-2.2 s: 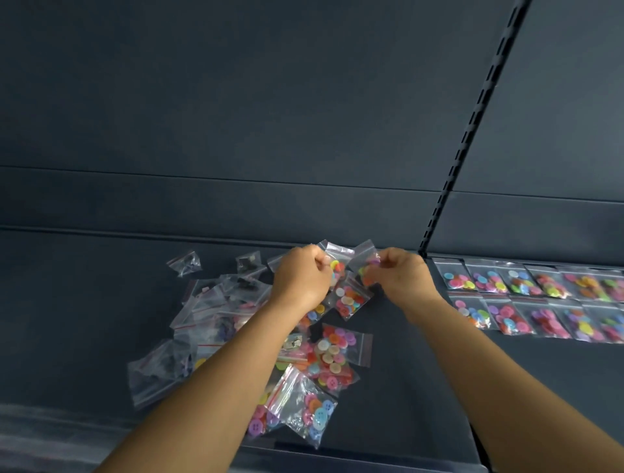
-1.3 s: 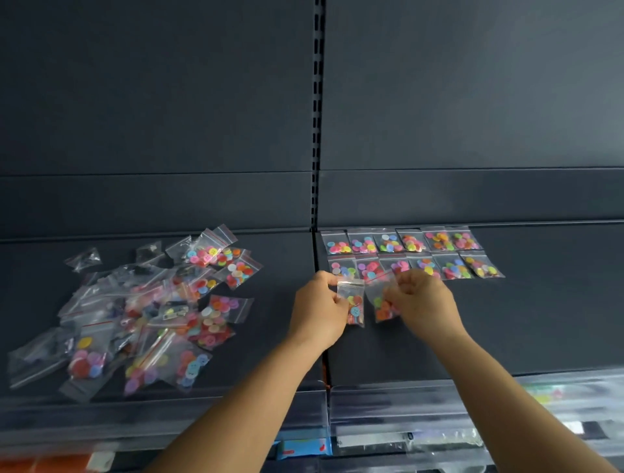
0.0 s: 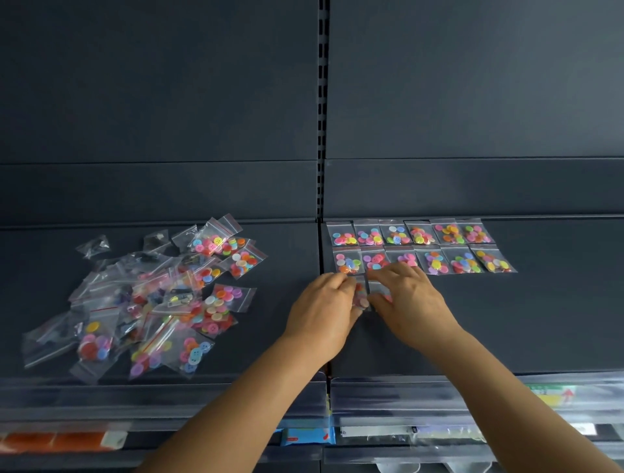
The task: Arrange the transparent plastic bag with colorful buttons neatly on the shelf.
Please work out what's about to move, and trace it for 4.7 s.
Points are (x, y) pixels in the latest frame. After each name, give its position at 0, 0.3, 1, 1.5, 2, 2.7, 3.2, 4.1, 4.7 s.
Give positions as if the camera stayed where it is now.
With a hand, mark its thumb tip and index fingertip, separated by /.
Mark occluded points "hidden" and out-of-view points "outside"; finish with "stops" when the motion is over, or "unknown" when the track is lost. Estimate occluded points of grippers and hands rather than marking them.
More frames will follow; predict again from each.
clear bag of orange and pink buttons: (378, 290) (382, 291) (390, 296) stops
clear bag of pink and yellow buttons: (207, 241) (207, 241) (207, 241) (206, 233) (245, 225) (413, 267) (261, 278) (231, 260) (408, 277)
clear bag of gold metal pieces: (227, 225) (227, 225) (227, 225) (227, 221) (272, 217) (429, 271) hidden hidden (217, 291)
clear bag of red and white buttons: (245, 259) (245, 259) (245, 259) (245, 259) (245, 259) (245, 259) (251, 254) (262, 242) (433, 269)
left hand: (360, 299)/(357, 269) (300, 270)/(296, 232) (211, 247)/(210, 214) (198, 232)/(203, 220) (248, 225)/(246, 227) (395, 264)/(400, 267) (245, 274)/(251, 277) (221, 256)/(224, 259) (395, 271)/(398, 270)
right hand: (371, 289)/(366, 267) (310, 269)/(312, 235) (228, 242)/(237, 224) (237, 227)/(232, 228) (287, 207)/(282, 209) (429, 249)/(426, 257) (298, 263)/(292, 255) (256, 244)/(274, 243) (439, 257)/(443, 252)

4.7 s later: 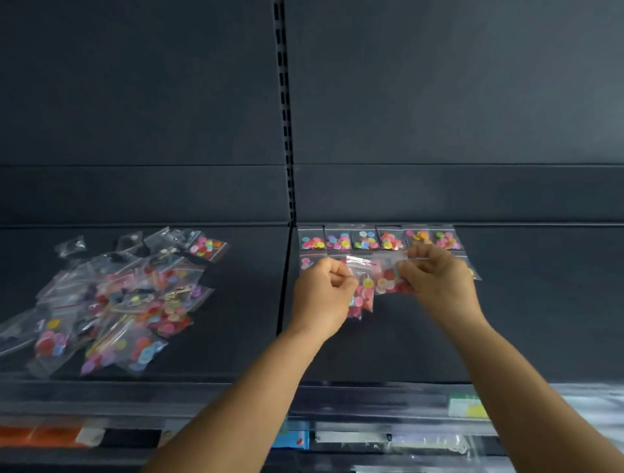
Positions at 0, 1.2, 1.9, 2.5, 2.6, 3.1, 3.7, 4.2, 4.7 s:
clear bag of pink and yellow buttons: (362, 283) (381, 296) (380, 304) stops
clear bag of red and white buttons: (392, 275) (406, 302) stops
clear bag of blue and pink buttons: (141, 351) (141, 351) (141, 351) (141, 351) (141, 351) (141, 351) (119, 323) (150, 312) (159, 289)
clear bag of green and pink buttons: hidden hidden hidden hidden hidden (173, 313) (175, 310) (177, 306) (186, 271)
left hand: (351, 277)/(352, 275) (382, 312)/(390, 298) (288, 303)/(275, 265) (141, 312)/(144, 277) (140, 320)/(148, 288) (145, 317)/(131, 289) (118, 294)/(114, 303) (157, 284)/(158, 286) (168, 250)/(175, 251)
right hand: (398, 264)/(402, 258) (411, 308)/(406, 313) (297, 308)/(296, 265) (163, 316)/(169, 289) (156, 326)/(164, 302) (170, 313)/(195, 302) (188, 294)/(184, 299) (174, 300)/(189, 292) (195, 266)/(195, 275)

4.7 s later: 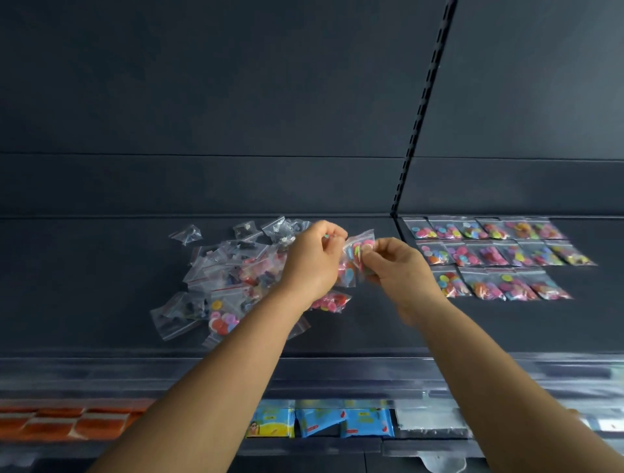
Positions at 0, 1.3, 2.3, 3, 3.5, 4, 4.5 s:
clear bag of blue and pink buttons: (344, 268) (592, 284) (566, 284) (578, 284) stops
clear bag of green and pink buttons: (362, 252) (605, 290) (595, 285) (602, 284) stops
left hand: (340, 232)/(346, 233) (598, 279)/(585, 252) (579, 302)/(584, 281) (603, 300)/(587, 275) (512, 273)/(495, 234) (354, 267)/(343, 232) (299, 261)/(294, 232)
right hand: (363, 248)/(361, 257) (618, 276)/(614, 271) (607, 285)/(594, 280) (608, 283)/(591, 270) (524, 270)/(512, 232) (369, 267)/(362, 236) (334, 255)/(327, 236)

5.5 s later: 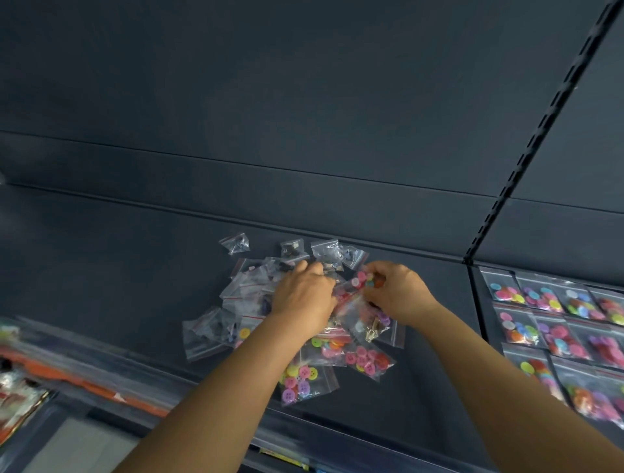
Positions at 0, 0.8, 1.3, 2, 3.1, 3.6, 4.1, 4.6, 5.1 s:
clear bag of orange, yellow and purple buttons: (340, 292) (357, 277) (421, 313) (572, 445) (576, 459) (568, 457) (561, 455) stops
clear bag of red and pink buttons: (365, 280) (385, 265) (452, 290) (623, 441) (618, 461) outside stops
clear bag of red, green and blue buttons: hidden hidden hidden hidden hidden hidden (320, 320) (310, 328) (306, 319)
clear bag of purple and red buttons: (388, 326) (388, 326) (388, 326) (388, 326) (388, 326) (388, 326) (365, 320) (373, 323) (387, 311)
left hand: (341, 292)/(332, 279) (355, 271)/(356, 273) (418, 294)/(426, 302) (564, 427)/(578, 387) (587, 459)/(570, 412) (407, 379)/(390, 325) (313, 342)/(317, 328) (311, 326)/(320, 326) (300, 315)/(301, 302)
right hand: (368, 290)/(359, 279) (366, 273)/(373, 269) (453, 298)/(445, 304) outside (611, 466)/(593, 419) (436, 394)/(427, 335) (373, 342)/(359, 317) (376, 340)/(377, 339) (378, 317)/(390, 313)

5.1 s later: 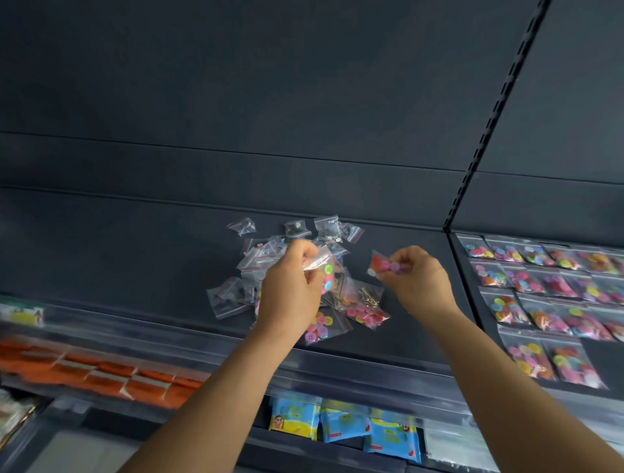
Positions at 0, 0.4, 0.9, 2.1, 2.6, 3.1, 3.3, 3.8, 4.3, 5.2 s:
clear bag of red, green and blue buttons: (323, 270) (391, 265) (575, 314) outside (623, 374) stops
clear bag of purple and red buttons: (386, 266) (427, 265) (606, 318) outside outside stops
clear bag of yellow and purple buttons: (325, 327) (325, 327) (325, 327) (325, 327) (325, 327) (325, 327) (332, 324) (352, 318) (388, 311) (441, 293)
clear bag of pink buttons: (367, 314) (367, 314) (367, 314) (367, 314) (367, 314) (367, 314) (367, 314) (369, 299) (407, 299) (467, 283)
left hand: (317, 268)/(319, 255) (381, 253)/(386, 257) (572, 300)/(561, 306) outside/(617, 363) outside/(607, 315) (451, 330)/(428, 287) (386, 319)/(370, 281) (362, 333)/(357, 317) (386, 308)/(382, 298) (439, 286)/(433, 303)
right hand: (380, 270)/(390, 265) (428, 258)/(423, 249) (613, 300)/(614, 307) outside outside/(614, 324) (464, 342)/(453, 293) (400, 325)/(394, 285) (377, 310)/(363, 294) (410, 304)/(423, 293) (453, 288)/(461, 300)

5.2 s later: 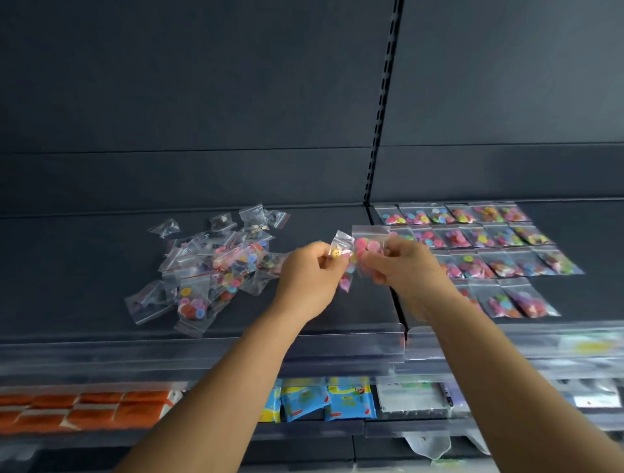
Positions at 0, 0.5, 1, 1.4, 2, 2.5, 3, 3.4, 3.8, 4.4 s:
clear bag of yellow and purple buttons: (342, 259) (514, 266) (594, 285) (599, 296) (597, 298) (591, 295) (584, 292) hidden hidden hidden
clear bag of pink buttons: (370, 248) (533, 255) (601, 285) (592, 295) (599, 294) hidden hidden hidden hidden hidden
left hand: (344, 254)/(340, 271) (504, 257)/(501, 270) (567, 274)/(561, 271) (568, 280)/(557, 258) (575, 298)/(567, 293) (546, 282)/(526, 249) (360, 280)/(342, 247) (259, 280)/(244, 247) (212, 298)/(218, 255) (235, 281)/(208, 259)
right hand: (357, 254)/(365, 264) (525, 243)/(529, 258) (588, 275)/(600, 271) (587, 285)/(597, 265) (590, 295)/(575, 286) (545, 280)/(530, 241) (370, 285)/(360, 246) (274, 277)/(266, 250) (262, 281)/(245, 267) (248, 267)/(239, 260)

